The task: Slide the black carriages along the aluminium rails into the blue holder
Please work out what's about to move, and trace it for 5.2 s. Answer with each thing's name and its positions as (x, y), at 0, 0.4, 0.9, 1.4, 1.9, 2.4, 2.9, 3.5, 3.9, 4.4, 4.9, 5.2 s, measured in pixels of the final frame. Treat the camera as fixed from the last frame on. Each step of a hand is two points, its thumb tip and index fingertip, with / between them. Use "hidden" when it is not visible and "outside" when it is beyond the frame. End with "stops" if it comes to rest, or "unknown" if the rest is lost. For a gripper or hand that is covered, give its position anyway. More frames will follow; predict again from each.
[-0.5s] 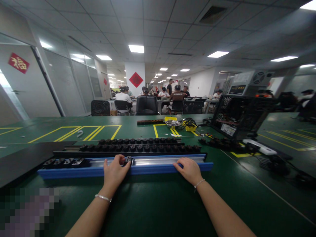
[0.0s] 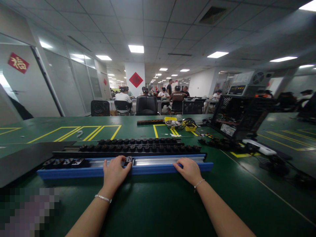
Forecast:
black carriage block: (130, 161) (132, 160) (133, 160) (134, 161) (135, 161) (136, 161) (136, 161) (137, 161) (138, 161) (139, 160) stops
left hand: (130, 162)/(126, 161) (129, 162)/(127, 163) (128, 161)/(128, 164) (128, 161)/(129, 166) (129, 162)/(130, 166) (129, 162)/(131, 166) (130, 162)/(132, 165) (131, 163)/(133, 165) (133, 164)/(135, 166) (133, 165)/(136, 166) stops

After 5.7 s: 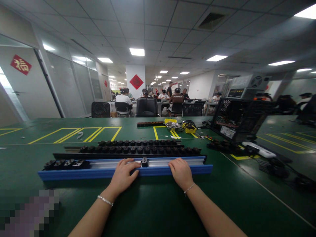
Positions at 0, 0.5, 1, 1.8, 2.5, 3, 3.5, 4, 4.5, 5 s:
black carriage block: (144, 162) (146, 162) (148, 162) (149, 162) (150, 162) (152, 162) (153, 162) (154, 162) (155, 162) (157, 161)
left hand: (137, 170)/(141, 167) (139, 173)/(143, 166) (141, 174)/(145, 167) (140, 177)/(145, 164) stops
right hand: (170, 163)/(169, 166) (158, 173)/(154, 164) (156, 175)/(151, 166) (158, 174)/(151, 166) (160, 174)/(153, 166) (162, 174)/(154, 166) (163, 175)/(155, 166) (165, 174)/(157, 166) (166, 174)/(158, 166) (167, 173)/(160, 166)

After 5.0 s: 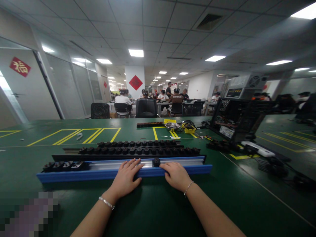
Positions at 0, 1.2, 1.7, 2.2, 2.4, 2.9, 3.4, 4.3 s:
black carriage block: (157, 162) (158, 162) (159, 162) (160, 162) (161, 162) (162, 162) (163, 162) (167, 161)
right hand: (167, 174)/(159, 167) (168, 173)/(161, 168) (168, 172)/(163, 168) (168, 172)/(164, 169) (168, 172)/(165, 169) (169, 171)/(166, 170) (170, 170)/(168, 170) (174, 169)/(172, 170)

